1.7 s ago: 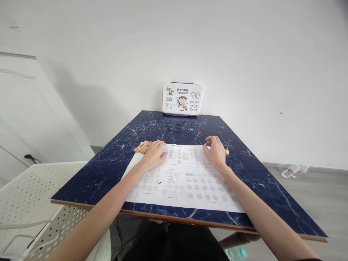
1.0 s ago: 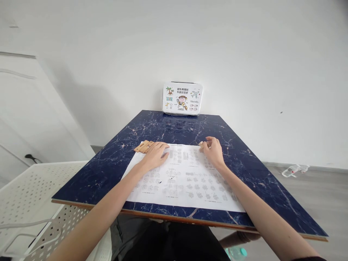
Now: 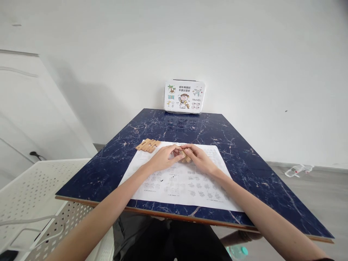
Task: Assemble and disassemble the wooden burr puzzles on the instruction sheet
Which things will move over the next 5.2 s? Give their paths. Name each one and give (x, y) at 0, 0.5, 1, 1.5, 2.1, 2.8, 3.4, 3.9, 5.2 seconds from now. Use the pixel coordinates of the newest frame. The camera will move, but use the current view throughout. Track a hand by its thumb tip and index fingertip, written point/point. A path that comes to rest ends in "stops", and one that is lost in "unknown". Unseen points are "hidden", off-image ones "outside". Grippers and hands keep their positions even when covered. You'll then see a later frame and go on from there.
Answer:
pale wooden block burr puzzle: (183, 155) (181, 152) (179, 151) (179, 152) (181, 149) (182, 150) (182, 149) (184, 150) (186, 146)
left hand: (184, 155)/(184, 154) (179, 149)/(179, 151) (185, 161)/(182, 146) (185, 162)/(183, 146) (184, 158)/(183, 142) (184, 158)/(185, 144) (183, 157)/(184, 141) (184, 159)/(184, 142) (183, 154)/(182, 149)
right hand: (186, 150)/(180, 148) (185, 151)/(184, 153) (185, 152)/(184, 152) (185, 152)/(187, 154) (184, 154)/(181, 155) (185, 154)/(184, 160) (189, 149)/(184, 155) (189, 146)/(188, 155) (191, 143)/(190, 151)

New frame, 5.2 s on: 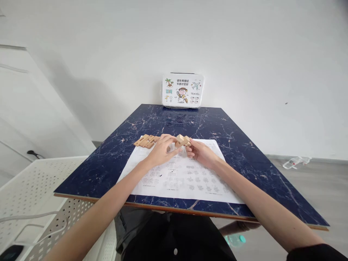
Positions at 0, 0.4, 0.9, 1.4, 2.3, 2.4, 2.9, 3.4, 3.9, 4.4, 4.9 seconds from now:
pale wooden block burr puzzle: (183, 141) (181, 140) (177, 142) (178, 149) (168, 150) (166, 150) (156, 143) stops
left hand: (181, 149)/(180, 144) (182, 149)/(179, 150) (177, 147)/(168, 153) (180, 157)/(171, 157) (175, 150)/(175, 144) (171, 148)/(173, 144) (172, 148)/(178, 146) (177, 155)/(179, 158) stops
right hand: (189, 138)/(187, 146) (188, 140)/(185, 142) (187, 142)/(191, 143) (182, 152)/(186, 149) (183, 153)/(177, 148) (183, 153)/(178, 148) (183, 153)/(179, 153) (183, 154)/(180, 157) (182, 154)/(179, 157) (188, 152)/(184, 151) (188, 152)/(184, 152)

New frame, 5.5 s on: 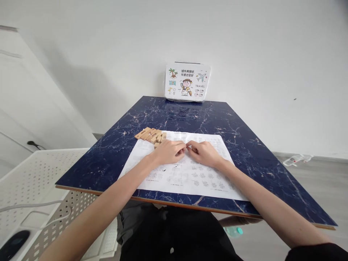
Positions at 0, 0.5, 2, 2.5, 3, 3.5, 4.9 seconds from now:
flat notched wooden piece: (147, 134) (147, 134) (147, 134) (147, 134) (147, 134) hidden (139, 139)
flat notched wooden piece: (153, 136) (153, 136) (153, 136) (153, 136) (153, 136) hidden (141, 143)
left hand: (181, 150)/(182, 154) (181, 151)/(182, 154) (181, 150)/(182, 154) (182, 150)/(183, 154) (182, 150)/(183, 153) (157, 126)/(161, 127) (143, 142)/(136, 134)

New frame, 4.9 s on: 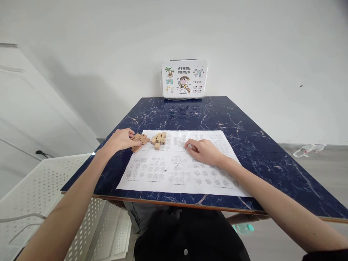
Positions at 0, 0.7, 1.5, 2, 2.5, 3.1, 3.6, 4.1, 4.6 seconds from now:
flat wooden piece with closed slot: (135, 137) (146, 161) (163, 158) (163, 157) (160, 154) stops
flat notched wooden piece: (139, 141) (151, 166) (168, 162) stops
flat notched wooden piece: (141, 144) (155, 172) (172, 169) (174, 172) (175, 173) (173, 167) (173, 170) (178, 169) (178, 169)
left hand: (143, 144)/(136, 136) (154, 171)/(147, 156) (158, 161)/(156, 161) (158, 161)/(155, 165) (155, 158)/(153, 161) stops
right hand: (188, 148)/(186, 149) (188, 148)/(186, 149) (177, 166)/(177, 158) (177, 176)/(182, 164) (178, 179)/(185, 168) (177, 168)/(183, 169) (177, 159)/(178, 157) (177, 159)/(172, 155) (177, 159)/(179, 160)

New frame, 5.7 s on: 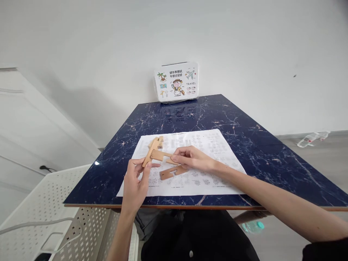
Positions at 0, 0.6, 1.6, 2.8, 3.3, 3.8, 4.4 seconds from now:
flat wooden piece with closed slot: (150, 153) (152, 153) (155, 157) (162, 159) (162, 159) (163, 169) (152, 166)
flat notched wooden piece: (164, 157) (166, 157) (167, 160) (164, 161) (164, 161) (166, 168) (160, 171)
left hand: (152, 164)/(147, 164) (152, 166)/(149, 163) (157, 167)/(153, 165) (162, 167)/(158, 169) (163, 167)/(157, 165) (158, 168)/(158, 162) (145, 160)/(149, 165)
right hand: (170, 159)/(176, 165) (171, 161)/(177, 165) (171, 161)/(177, 167) (168, 168)/(177, 170) (169, 163)/(176, 169) (173, 167)/(183, 173) (170, 170)/(175, 165)

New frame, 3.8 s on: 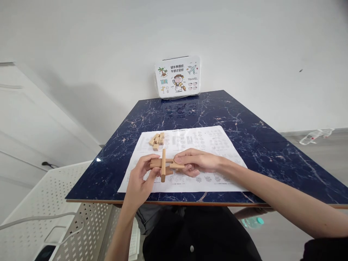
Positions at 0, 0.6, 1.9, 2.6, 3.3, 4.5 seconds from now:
flat wooden piece with closed slot: (164, 165) (153, 162) (155, 162) (155, 163) (161, 162) (167, 167)
flat notched wooden piece: (167, 165) (161, 167) (157, 173) (157, 173) (165, 173) (168, 180)
flat notched wooden piece: (170, 172) (169, 170) (180, 148) (181, 145) (171, 150) (162, 171)
left hand: (159, 164)/(159, 158) (146, 156)/(150, 161) (149, 156)/(152, 165) (150, 156)/(153, 167) (159, 152)/(161, 163) (163, 155)/(167, 164)
right hand: (174, 163)/(184, 170) (171, 167)/(176, 162) (180, 139)/(181, 145) (180, 141)/(183, 148) (176, 150)/(176, 157) (172, 167)/(171, 165)

